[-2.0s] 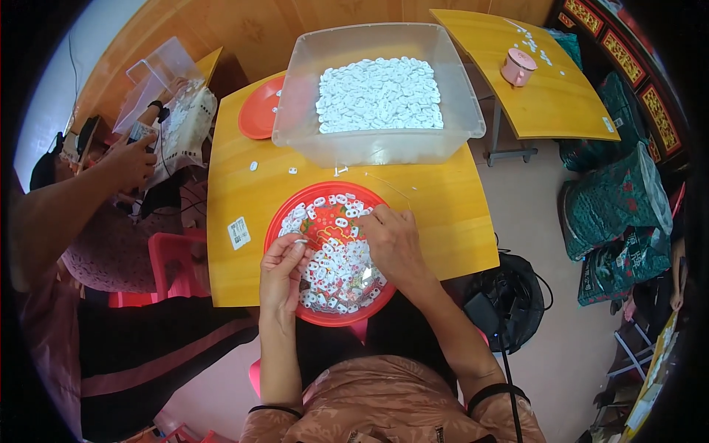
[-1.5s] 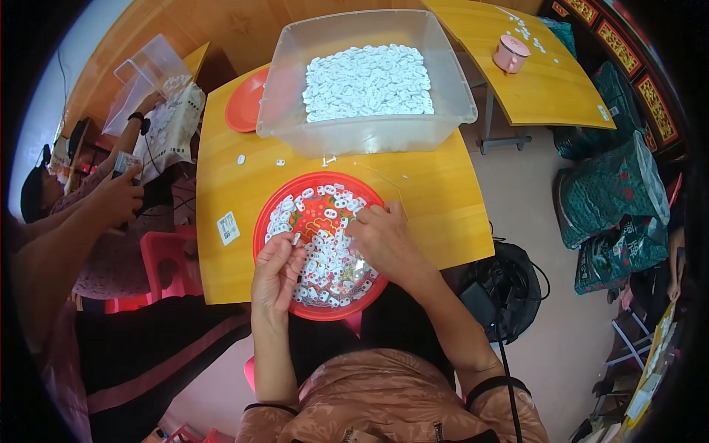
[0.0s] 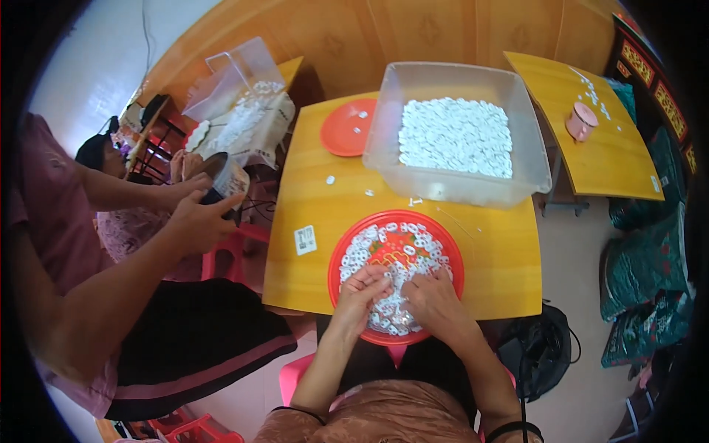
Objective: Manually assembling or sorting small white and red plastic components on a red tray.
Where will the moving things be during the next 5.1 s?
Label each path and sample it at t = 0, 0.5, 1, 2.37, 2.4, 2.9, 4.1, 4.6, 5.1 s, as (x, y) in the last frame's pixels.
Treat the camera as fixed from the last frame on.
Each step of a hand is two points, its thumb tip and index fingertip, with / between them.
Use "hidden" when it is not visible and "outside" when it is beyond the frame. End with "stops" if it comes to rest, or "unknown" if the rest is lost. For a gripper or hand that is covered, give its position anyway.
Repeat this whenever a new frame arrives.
small white plastic base piece: (388, 275) (392, 278) (388, 281) (401, 276) (400, 276) (399, 272) (390, 284) (392, 286) (369, 290)
left hand: (388, 287)/(389, 278) (392, 292)/(394, 282) (390, 295)/(391, 284) (398, 289)/(401, 276) (398, 289)/(399, 275) (399, 285)/(399, 273) (391, 296)/(392, 286) (392, 300)/(392, 291) (369, 303)/(368, 294)
right hand: (409, 308)/(414, 306) (404, 309)/(410, 309) (398, 313)/(405, 309) (417, 281)/(412, 266) (415, 282)/(410, 265) (413, 281)/(409, 261) (403, 291)/(402, 281) (406, 295)/(402, 278) (422, 263)/(418, 253)

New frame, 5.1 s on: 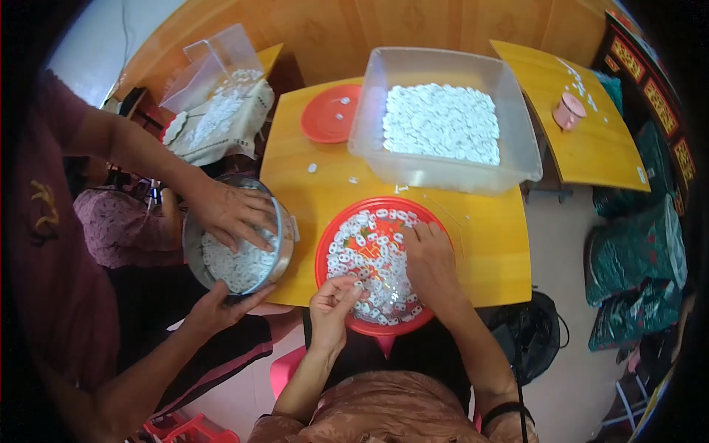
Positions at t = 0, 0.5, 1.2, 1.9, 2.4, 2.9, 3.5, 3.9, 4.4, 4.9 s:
small white plastic base piece: (359, 285) (388, 264) (407, 262) (385, 281) (377, 275) (367, 275) (357, 273) (359, 274) stops
left hand: (359, 298)/(357, 289) (374, 261)/(358, 231) (275, 149)/(269, 143) (385, 294)/(387, 283) (378, 287)/(380, 278) (368, 287)/(371, 277) (357, 285)/(360, 274) (358, 286)/(361, 276) stops
right hand: (412, 255)/(407, 245) (396, 266)/(390, 265) (415, 269)/(408, 265) (399, 290)/(395, 287) (408, 258)/(409, 257) (403, 255)/(409, 254) (391, 266)/(387, 262) (392, 271)/(394, 268) (392, 283)/(383, 271) (394, 283)/(387, 273)

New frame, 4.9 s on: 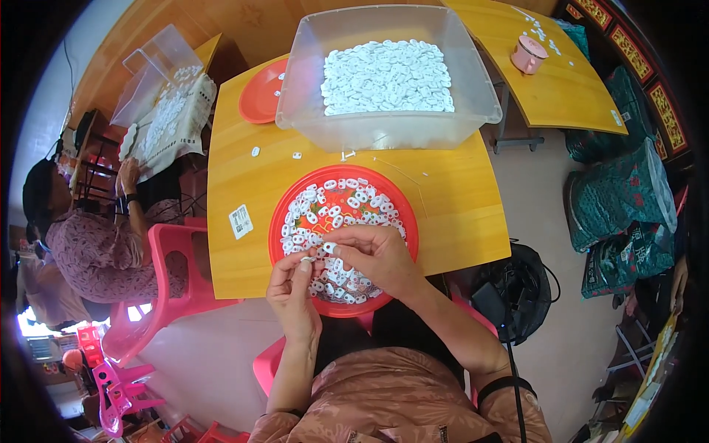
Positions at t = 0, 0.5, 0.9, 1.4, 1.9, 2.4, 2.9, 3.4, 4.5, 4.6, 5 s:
small white plastic base piece: (307, 259) (320, 261) (319, 260) (319, 260) (326, 261) (335, 270) (332, 268) stops
white oval two-hole plastic cover: (329, 248) (337, 250) (332, 251) (333, 252) (332, 258) (339, 267) (335, 266) (330, 266) stops
left hand: (307, 271)/(308, 261) (316, 273)/(318, 264) (318, 272)/(318, 261) (320, 271)/(319, 262) (327, 274)/(323, 263) (341, 285)/(348, 260) (333, 281)/(340, 262) (334, 278)/(332, 261) (315, 275)/(329, 257) (315, 276)/(331, 258) (317, 277)/(331, 262)
right hand: (340, 260)/(331, 250) (342, 260)/(332, 250) (342, 259)/(332, 248) (342, 260)/(334, 251) (343, 265)/(333, 254) (348, 271)/(358, 259) (346, 269)/(347, 261) (345, 274)/(342, 289) (332, 286)/(338, 270) stops

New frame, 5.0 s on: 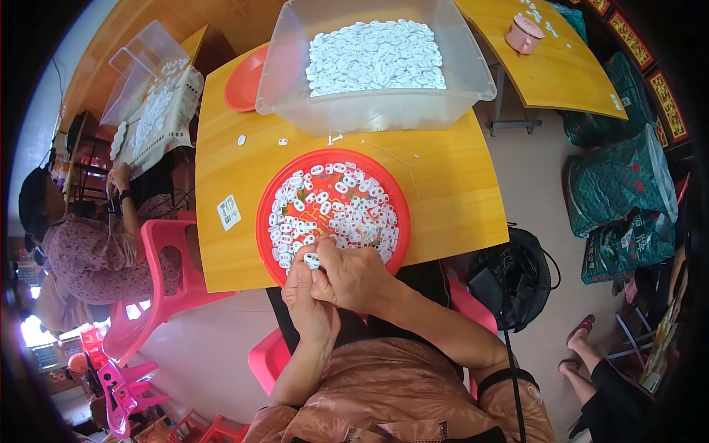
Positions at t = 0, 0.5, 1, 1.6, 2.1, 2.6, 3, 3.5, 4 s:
small white plastic base piece: (311, 261) (309, 255) (247, 179) hidden hidden hidden hidden hidden hidden
white oval two-hole plastic cover: (311, 260) (309, 254) (247, 178) hidden hidden hidden hidden hidden hidden
small white plastic base piece: hidden hidden hidden hidden hidden hidden (298, 231) (348, 246) hidden
left hand: (300, 269)/(315, 252) (299, 267)/(313, 242) (245, 193)/(247, 173) (339, 217)/(339, 210) (351, 220)/(349, 216) (347, 222)/(342, 215) (301, 244)/(301, 236) (348, 260)/(348, 252) (371, 256)/(376, 248)
right hand: (316, 282)/(323, 260) (313, 277)/(322, 258) (311, 290)/(330, 286) (309, 318)/(330, 316) (309, 318)/(333, 316) (309, 319)/(331, 316) (370, 212)/(383, 216) (378, 217)/(386, 215) (382, 209)/(393, 210)

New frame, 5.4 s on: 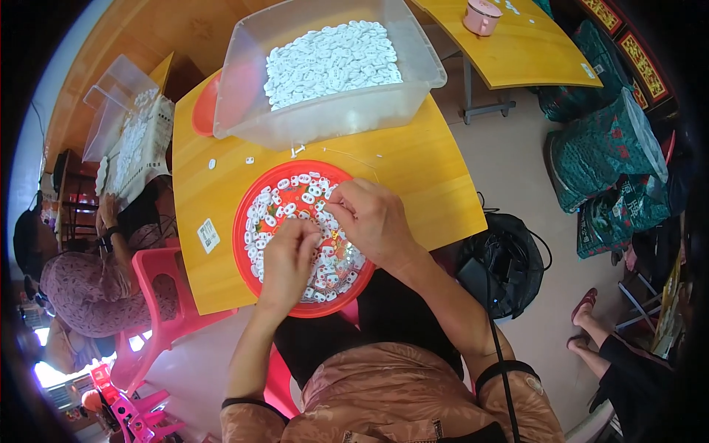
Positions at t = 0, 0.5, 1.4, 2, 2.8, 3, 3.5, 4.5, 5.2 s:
left hand: (317, 247)/(318, 245) (293, 255)/(288, 252) (287, 269)/(288, 270) (280, 272)/(279, 270) (276, 277)/(270, 269) (271, 274)/(263, 262) (270, 273)/(266, 266) (269, 270)/(271, 264) (277, 271)/(275, 260)
right hand: (334, 214)/(344, 212) (305, 248)/(306, 251) (292, 267)/(296, 261) (287, 266)/(288, 262) (288, 257)/(290, 263) (289, 262)/(283, 259) (290, 262)/(284, 259) stops

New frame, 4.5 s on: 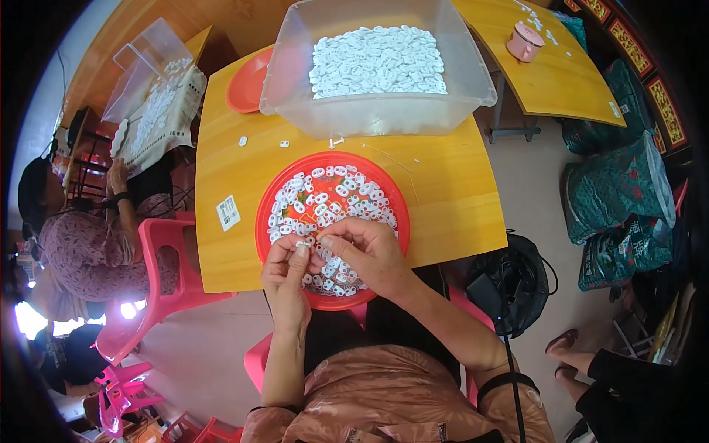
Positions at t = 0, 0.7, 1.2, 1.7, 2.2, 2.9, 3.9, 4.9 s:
small white plastic base piece: (304, 244) (313, 246) (317, 245) (322, 248) (301, 257) (296, 252) (312, 257) (315, 256)
left hand: (306, 257)/(308, 251) (314, 259)/(312, 247) (320, 260)/(317, 248) (324, 263)/(321, 250) (305, 270)/(302, 258) (298, 267)/(296, 256) (315, 270)/(309, 256) (320, 269)/(308, 247)
right hand: (331, 250)/(326, 249) (331, 251)/(328, 250) (334, 253)/(332, 249) (334, 258)/(333, 253) (334, 246)/(335, 244) (330, 219)/(331, 216) (328, 253)/(321, 244) (329, 257)/(321, 246)

